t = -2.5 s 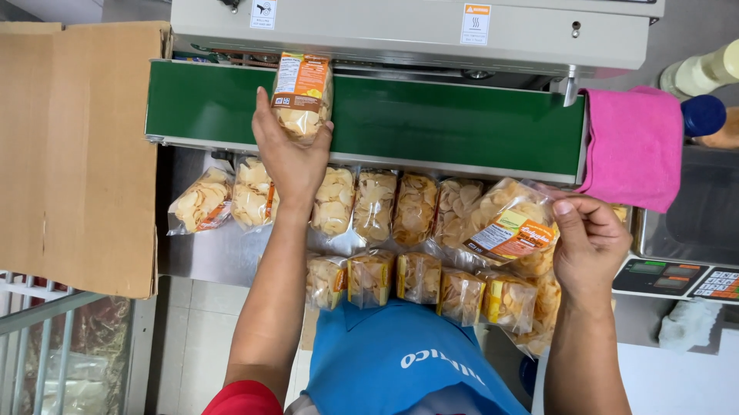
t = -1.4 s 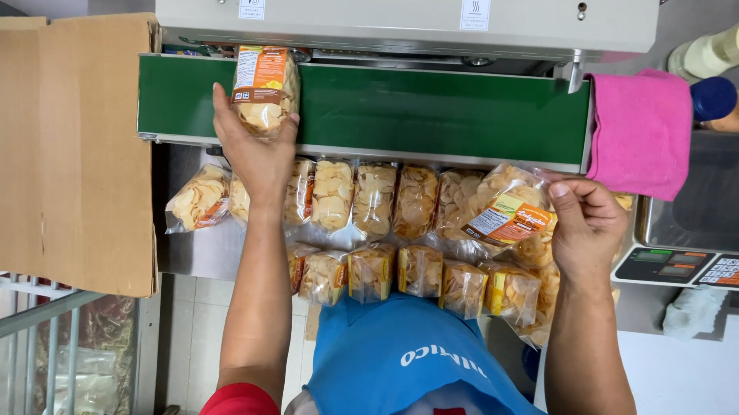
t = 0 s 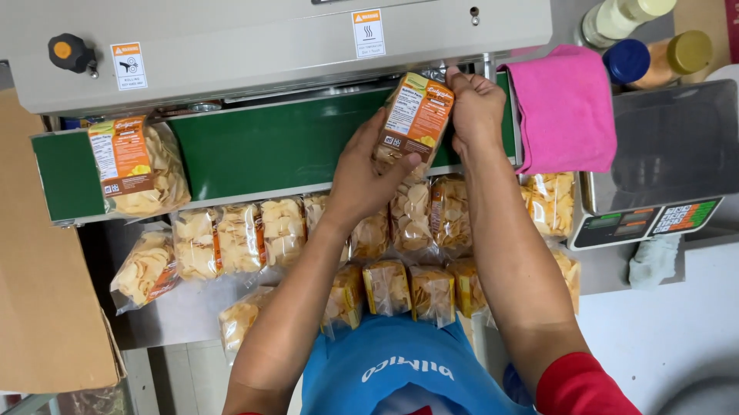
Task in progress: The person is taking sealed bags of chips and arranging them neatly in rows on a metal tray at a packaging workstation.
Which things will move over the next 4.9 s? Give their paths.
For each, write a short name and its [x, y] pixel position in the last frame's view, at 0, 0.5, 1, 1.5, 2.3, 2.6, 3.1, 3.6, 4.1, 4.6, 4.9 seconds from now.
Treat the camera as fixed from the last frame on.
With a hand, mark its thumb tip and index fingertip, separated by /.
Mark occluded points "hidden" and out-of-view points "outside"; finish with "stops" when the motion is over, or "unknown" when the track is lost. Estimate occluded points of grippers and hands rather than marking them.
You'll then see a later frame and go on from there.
clear chip bag with orange label: [413, 122] [403, 114] [384, 142] [257, 271] stops
clear chip bag with orange label: [244, 322] [244, 322] [244, 322] [244, 322] [238, 331] [209, 358] [312, 352] [342, 336] [358, 318] [366, 303] [380, 293]
left hand: [415, 156]/[387, 105] [419, 152]/[368, 119] [412, 156]/[359, 122] [163, 295]/[146, 276] [222, 342]/[219, 338] [183, 375]/[187, 375] [315, 384]/[319, 376] [353, 376]/[350, 367] [367, 360]/[361, 354] [373, 325]/[362, 322] [386, 314]/[375, 313]
right hand: [450, 69]/[453, 83] [445, 62]/[444, 54] [430, 86]/[421, 88] [462, 225]/[457, 219] [396, 269]/[388, 261] [388, 293]/[378, 285] [332, 375]/[317, 363] [362, 374]/[359, 363] [370, 349]/[370, 349] [385, 316]/[390, 312] [398, 306]/[395, 302]

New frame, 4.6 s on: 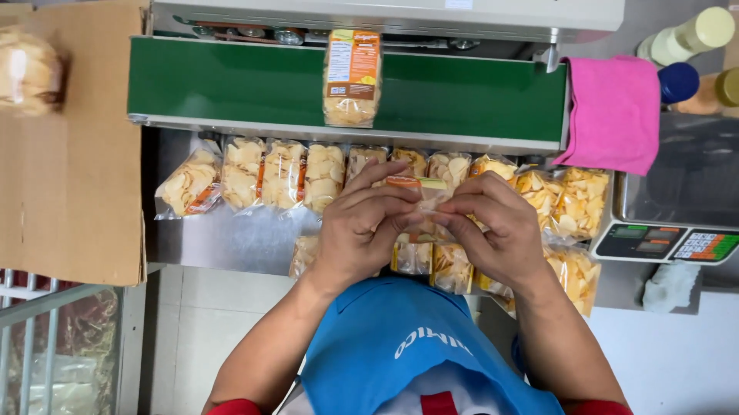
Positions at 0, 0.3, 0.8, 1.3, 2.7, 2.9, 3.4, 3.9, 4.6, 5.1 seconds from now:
clear chip bag with orange label: [352, 78] [352, 78] [327, 72] [309, 67] [269, 61] [264, 63] [245, 65] [232, 68] [237, 22] [237, 22]
clear chip bag with orange label: [417, 205] [436, 196] [478, 187] [510, 186] [509, 186] [511, 183] [499, 178] [497, 177] [504, 107] [533, 31]
left hand: [427, 213]/[418, 209] [442, 203]/[431, 202] [374, 124]/[291, 80] [335, 101]/[268, 70] [290, 91]/[213, 61] [285, 91]/[204, 62] [269, 96]/[189, 68] [263, 100]/[175, 78] [489, 87]/[493, 84] [517, 52]/[497, 49]
right hand: [438, 211]/[442, 208] [452, 203]/[450, 199] [516, 171]/[512, 176] [565, 170]/[564, 175] [553, 178]/[554, 183] [552, 173]/[551, 179] [542, 171]/[543, 173] [540, 171]/[541, 175] [506, 87]/[506, 90] [516, 54]/[512, 62]

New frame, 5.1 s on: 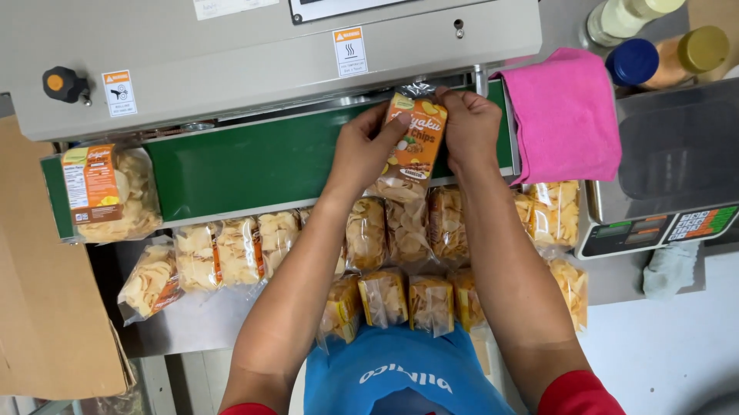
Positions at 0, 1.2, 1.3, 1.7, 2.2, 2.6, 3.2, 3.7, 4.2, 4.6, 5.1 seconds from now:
clear chip bag with orange label: [410, 142] [376, 120] [376, 126] [325, 192] [215, 319] [215, 319] [215, 319] [215, 319] [215, 319] [262, 197] [250, 187]
clear chip bag with orange label: [282, 344] [282, 344] [282, 344] [282, 344] [282, 344] [276, 343] [244, 396] [323, 398] [359, 353] [427, 317] [457, 297]
left hand: [425, 118]/[410, 105] [377, 109]/[361, 97] [374, 110]/[355, 100] [356, 147]/[325, 127] [220, 327]/[207, 312] [292, 350]/[263, 341] [258, 413]/[263, 402] [328, 410]/[322, 407] [324, 318]/[306, 298] [334, 204]/[234, 181] [297, 197]/[213, 185]
right hand: [440, 91]/[437, 102] [419, 74]/[420, 59] [420, 72]/[425, 62] [445, 163]/[437, 154] [424, 271]/[419, 268] [370, 305]/[365, 300] outside/[250, 409] [336, 408]/[334, 401] [392, 357]/[393, 351] [459, 322]/[464, 317] [493, 305]/[500, 302]

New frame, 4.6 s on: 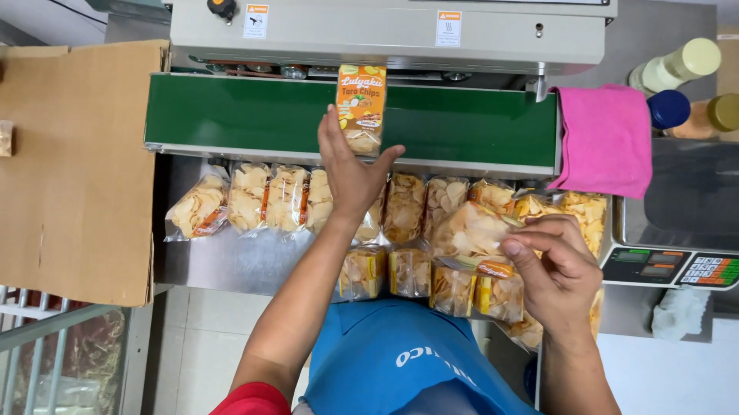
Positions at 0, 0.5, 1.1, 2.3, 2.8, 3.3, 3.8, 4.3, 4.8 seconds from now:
clear chip bag with orange label: [360, 110] [346, 106] [328, 104] [294, 100] [285, 101] [276, 104] [272, 77] stops
clear chip bag with orange label: [477, 237] [504, 231] [514, 224] [512, 217] [515, 217] [513, 214] [473, 198] [481, 174] [481, 118]
left hand: [401, 147]/[329, 104] [369, 138]/[309, 106] [348, 134]/[282, 101] [311, 131]/[241, 102] [301, 130]/[227, 103] [290, 132]/[217, 110] [470, 200]/[468, 169] [480, 138]/[476, 133] [498, 96]/[484, 87]
right hand: [506, 242]/[512, 239] [535, 240]/[542, 236] [554, 223]/[558, 226] [552, 211]/[557, 219] [553, 211]/[558, 219] [547, 208]/[552, 215] [483, 183]/[488, 180] [499, 139]/[498, 141] [510, 87]/[503, 100]

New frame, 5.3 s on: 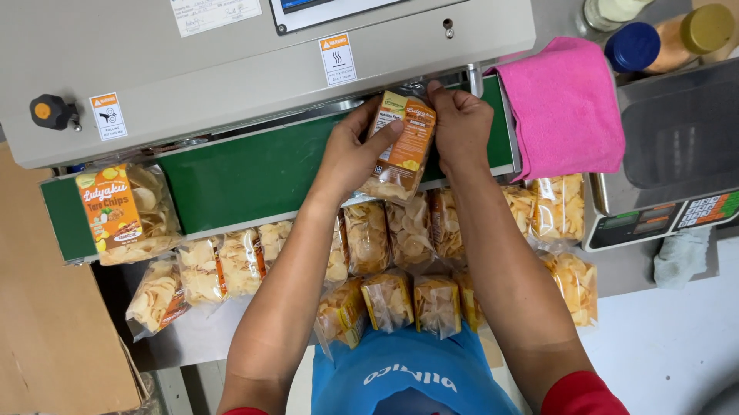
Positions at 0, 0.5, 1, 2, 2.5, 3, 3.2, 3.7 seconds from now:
clear chip bag with orange label: [400, 144] [396, 140] [386, 138] [317, 185] stops
clear chip bag with yellow label: [341, 314] [341, 314] [341, 314] [341, 314] [341, 311] [330, 319] [335, 350] [359, 355]
left hand: [413, 122]/[393, 95] [407, 115]/[379, 91] [379, 116]/[365, 98] [286, 350]/[267, 319] [330, 362]/[295, 320] [293, 360]/[297, 345] [307, 399]/[305, 385] outside/[326, 411]
right hand: [428, 85]/[425, 103] [429, 83]/[422, 96] [414, 81]/[411, 67] [432, 282]/[427, 268] [363, 343]/[353, 324] [354, 367]/[342, 346] [325, 409]/[296, 384] outside/[329, 414]

